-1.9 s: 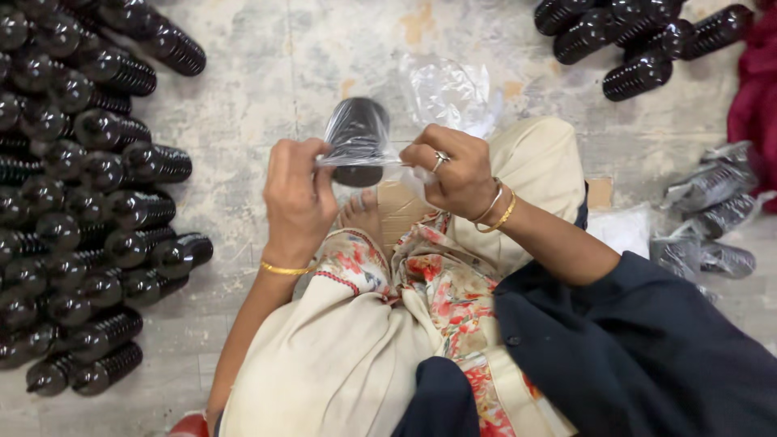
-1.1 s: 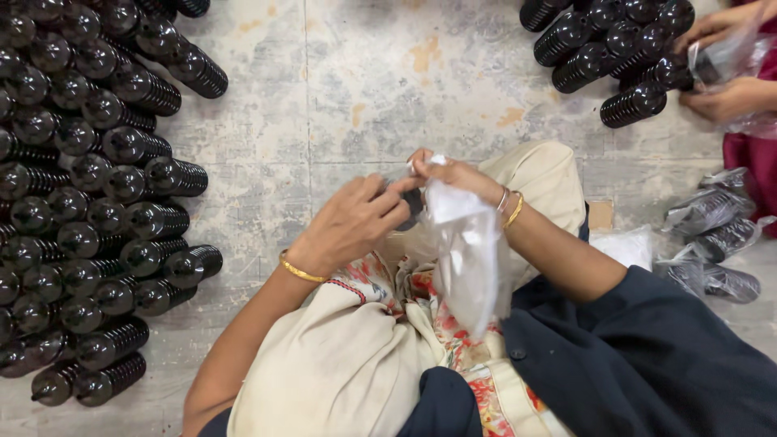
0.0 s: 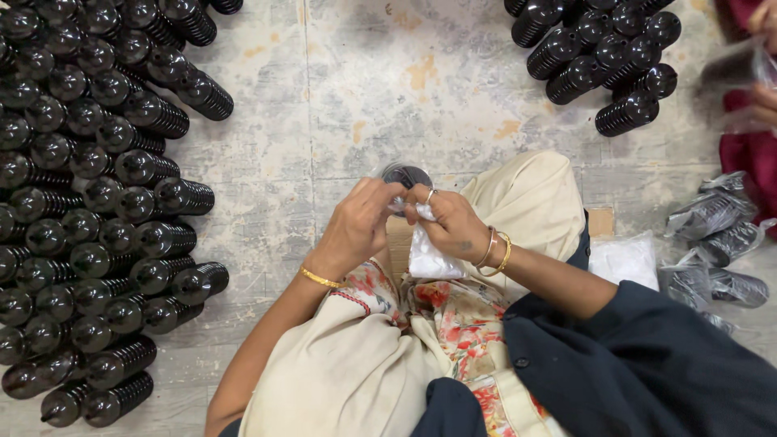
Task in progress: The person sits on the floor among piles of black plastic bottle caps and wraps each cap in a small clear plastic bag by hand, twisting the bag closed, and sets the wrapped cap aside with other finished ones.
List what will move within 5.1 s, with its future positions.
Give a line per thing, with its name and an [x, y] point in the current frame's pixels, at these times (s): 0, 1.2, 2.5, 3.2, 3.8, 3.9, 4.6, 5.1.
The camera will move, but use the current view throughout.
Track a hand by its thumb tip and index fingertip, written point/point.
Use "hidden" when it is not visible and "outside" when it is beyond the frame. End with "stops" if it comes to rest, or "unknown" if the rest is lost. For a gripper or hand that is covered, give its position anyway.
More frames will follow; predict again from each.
black ribbed cap in a clear bag: [406, 186] [401, 178] [406, 171] [416, 216] [427, 153] [425, 158] [408, 170] [414, 177]
bunch of clear plastic bags: [432, 249] [447, 237] [445, 231] [470, 228] [489, 136] [506, 141] [490, 131] [472, 238]
left hand: [380, 213]/[399, 192] [395, 206]/[407, 188] [401, 204]/[419, 188] [403, 194]/[415, 186] [415, 187]/[419, 172] [419, 189]/[417, 179] [420, 200]/[420, 195] [419, 200]/[416, 196]
right hand: [415, 213]/[405, 204] [418, 197]/[407, 172] [424, 185]/[424, 182] [421, 198]/[424, 165] [432, 187]/[446, 171] [431, 188]/[445, 175] [430, 208]/[430, 181] [436, 200]/[430, 185]

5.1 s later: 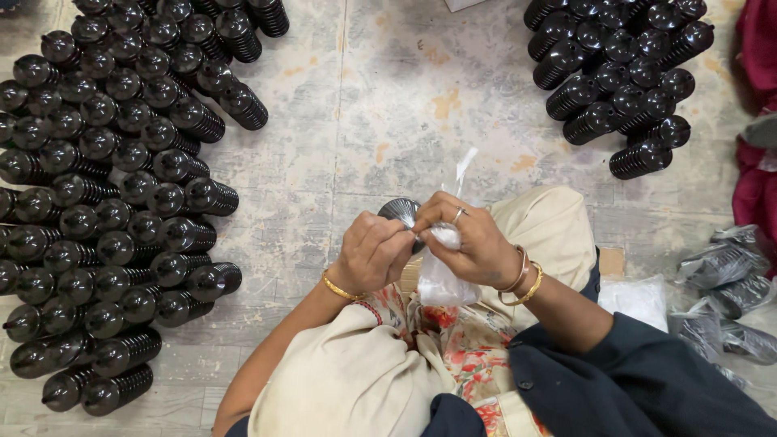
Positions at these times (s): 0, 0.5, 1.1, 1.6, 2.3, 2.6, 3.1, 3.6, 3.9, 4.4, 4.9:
black ribbed cap in a clear bag: [402, 221] [410, 222] [577, 198] [775, 362] outside stops
black ribbed cap: [188, 233] [188, 233] [188, 233] [188, 233] [215, 238] [334, 214] [390, 207] stops
bunch of clear plastic bags: [447, 269] [494, 200] [591, 248] outside outside [650, 220] [437, 207] [423, 229] stops
left hand: [410, 236]/[407, 233] [407, 236]/[414, 228] [309, 204]/[309, 197] [210, 253]/[176, 253] [207, 224]/[191, 232] [331, 212]/[324, 209] [412, 207]/[401, 191] [429, 216]/[411, 203] [413, 202]/[402, 201] [415, 205]/[401, 198] [409, 205]/[397, 194]
right hand: [422, 238]/[418, 226] [431, 235]/[433, 218] [599, 213]/[612, 196] outside [771, 297]/outside [669, 184]/[684, 146] [445, 177]/[440, 170] [414, 183]/[435, 193] [414, 186]/[435, 198] [422, 190]/[428, 195] [417, 195]/[425, 195]

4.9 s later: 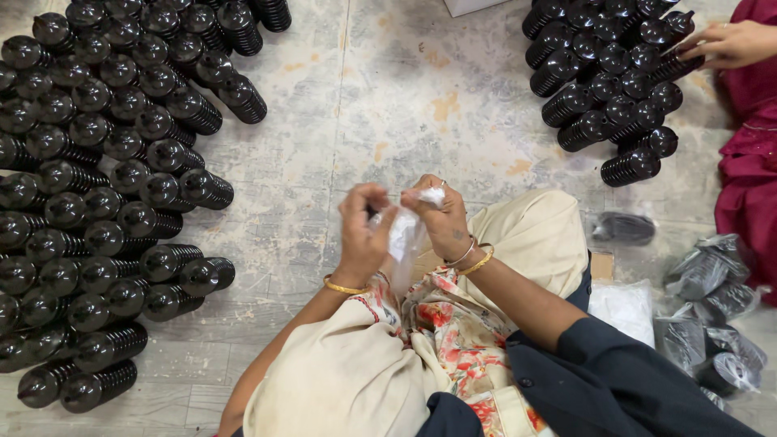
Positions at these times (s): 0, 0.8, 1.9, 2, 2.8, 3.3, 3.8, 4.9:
black ribbed cap: [371, 209] [371, 209] [371, 209] [371, 209] [376, 217] [389, 238] [390, 194] [414, 207]
bunch of clear plastic bags: [407, 233] [400, 235] [468, 262] [460, 261] [420, 256] [434, 235] [501, 144] [506, 152]
small clear plastic bag: hidden [390, 244] [402, 256] [403, 257] [375, 219] [388, 236] [393, 200] [406, 226]
left hand: [395, 208]/[384, 197] [383, 201]/[378, 205] [361, 229]/[355, 236] [363, 232]/[357, 232] [354, 194]/[357, 193] [365, 215]/[366, 214] [368, 209]/[382, 191] [396, 241]/[394, 210]
right hand: [404, 199]/[411, 199] [405, 205]/[411, 202] [441, 219]/[447, 220] [435, 216]/[440, 219] [382, 192]/[386, 191] [404, 206]/[412, 211] [444, 198]/[432, 194] [454, 214]/[445, 217]

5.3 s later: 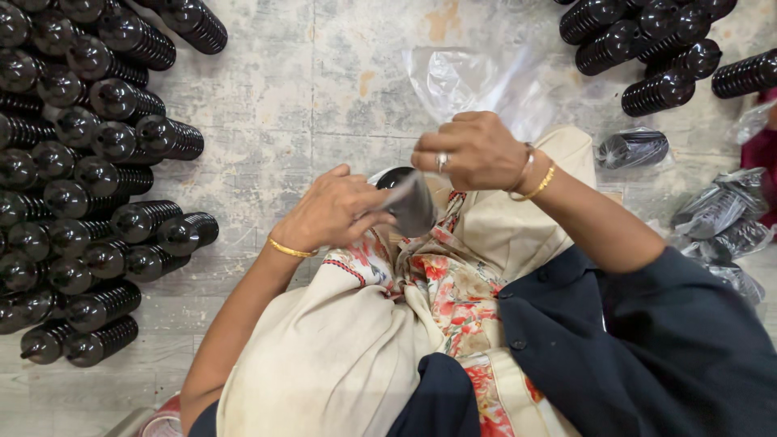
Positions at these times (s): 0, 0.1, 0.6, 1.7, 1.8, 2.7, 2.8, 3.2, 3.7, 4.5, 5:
black ribbed cap: [407, 202] [404, 208] [377, 140] [366, 176] [400, 221] [405, 160] [403, 149] [406, 174] [417, 124] [412, 120] [404, 142]
bunch of clear plastic bags: [486, 91] [438, 117] [520, 83] [469, 236] [466, 242] [438, 216] [456, 147] [441, 211] [492, 112] [500, 108] [448, 211]
small clear plastic bag: [404, 199] [403, 202] [380, 141] [375, 173] [402, 218] [403, 160] [401, 151] [400, 172] [410, 129] [406, 126] [396, 145]
left hand: [389, 222]/[404, 193] [385, 220]/[401, 193] [350, 163]/[346, 131] [397, 212]/[407, 199] [400, 208]/[410, 192] [375, 179]/[390, 161] [372, 178]/[391, 160] [373, 177]/[399, 155] [386, 164]/[408, 146] [393, 152]/[403, 142] [397, 162]/[401, 152]
right hand: [443, 162]/[423, 163] [431, 166]/[419, 165] [419, 156]/[437, 153] [418, 157]/[414, 158] [407, 175]/[403, 173] [403, 193]/[389, 181] [407, 195]/[384, 177] [401, 159]/[400, 152] [409, 160]/[409, 136] [407, 156]/[406, 128] [406, 157]/[391, 141]

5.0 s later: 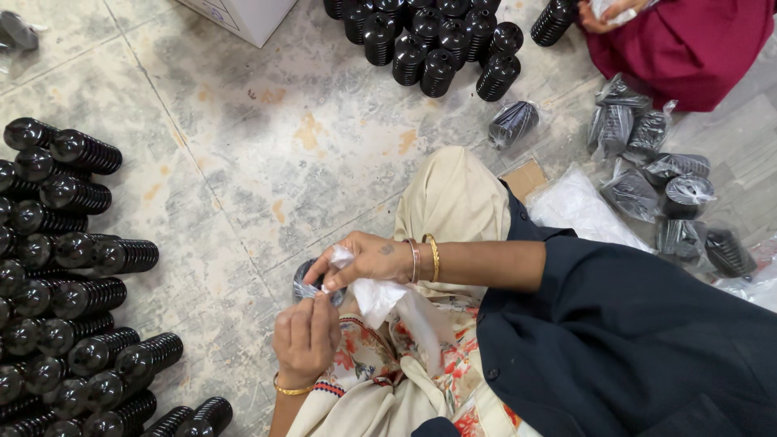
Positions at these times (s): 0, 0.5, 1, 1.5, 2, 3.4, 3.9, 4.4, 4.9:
black ribbed cap: [316, 283] [318, 263] [310, 284] [317, 276] [309, 270] [318, 288] [312, 283] [313, 260] [359, 289]
bunch of clear plastic bags: [391, 303] [368, 216] [364, 269] [379, 310] [369, 209] [387, 273] [375, 276] [377, 234] [412, 282]
small clear plastic bag: [314, 285] [318, 266] [310, 286] [316, 277] [309, 273] [317, 286] [312, 281] [311, 260] [358, 286]
left hand: [322, 299]/[318, 292] [316, 289]/[314, 285] [318, 297]/[310, 294] [319, 297]/[313, 292] [299, 300]/[300, 289] [292, 299]/[293, 292] [283, 297]/[281, 293] [272, 289]/[268, 288] [345, 286]/[347, 275]
right hand: [330, 286]/[312, 281] [334, 287]/[324, 281] [323, 300]/[304, 278] [331, 302]/[325, 288] [337, 284]/[315, 272] [331, 274]/[323, 263] [337, 254]/[337, 248] [342, 230]/[349, 229] [347, 246]/[354, 250]

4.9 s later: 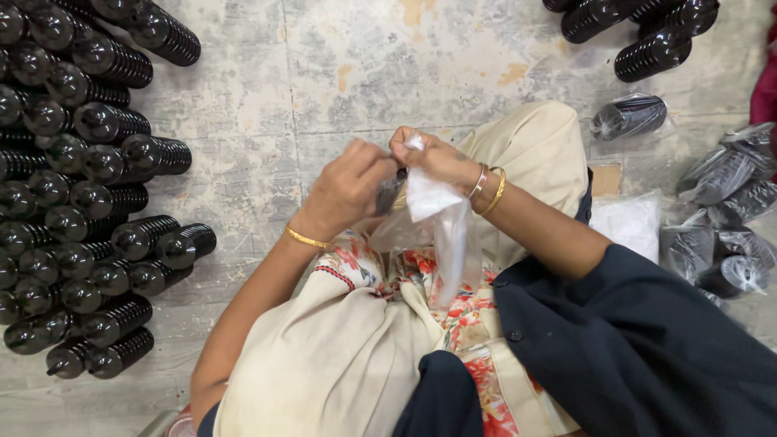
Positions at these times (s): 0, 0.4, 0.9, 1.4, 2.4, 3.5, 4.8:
black ribbed cap: [388, 192] [387, 187] [378, 173] [392, 151] [405, 124] [391, 158] [348, 129]
bunch of clear plastic bags: [437, 212] [434, 214] [425, 191] [459, 127] [449, 151] [426, 181] [403, 161]
small clear plastic bag: [388, 188] [387, 184] [378, 173] [392, 151] [409, 123] [391, 155] [344, 128]
left hand: [380, 181]/[390, 171] [377, 173]/[386, 167] [359, 170]/[370, 158] [364, 175]/[377, 156] [337, 163]/[346, 150] [381, 137]/[382, 128] [324, 133]/[316, 128]
right hand: [395, 145]/[398, 153] [390, 156]/[395, 162] [383, 177]/[381, 172] [395, 173]/[397, 163] [448, 96]/[448, 88] [396, 128]/[400, 121] [385, 117]/[386, 118]

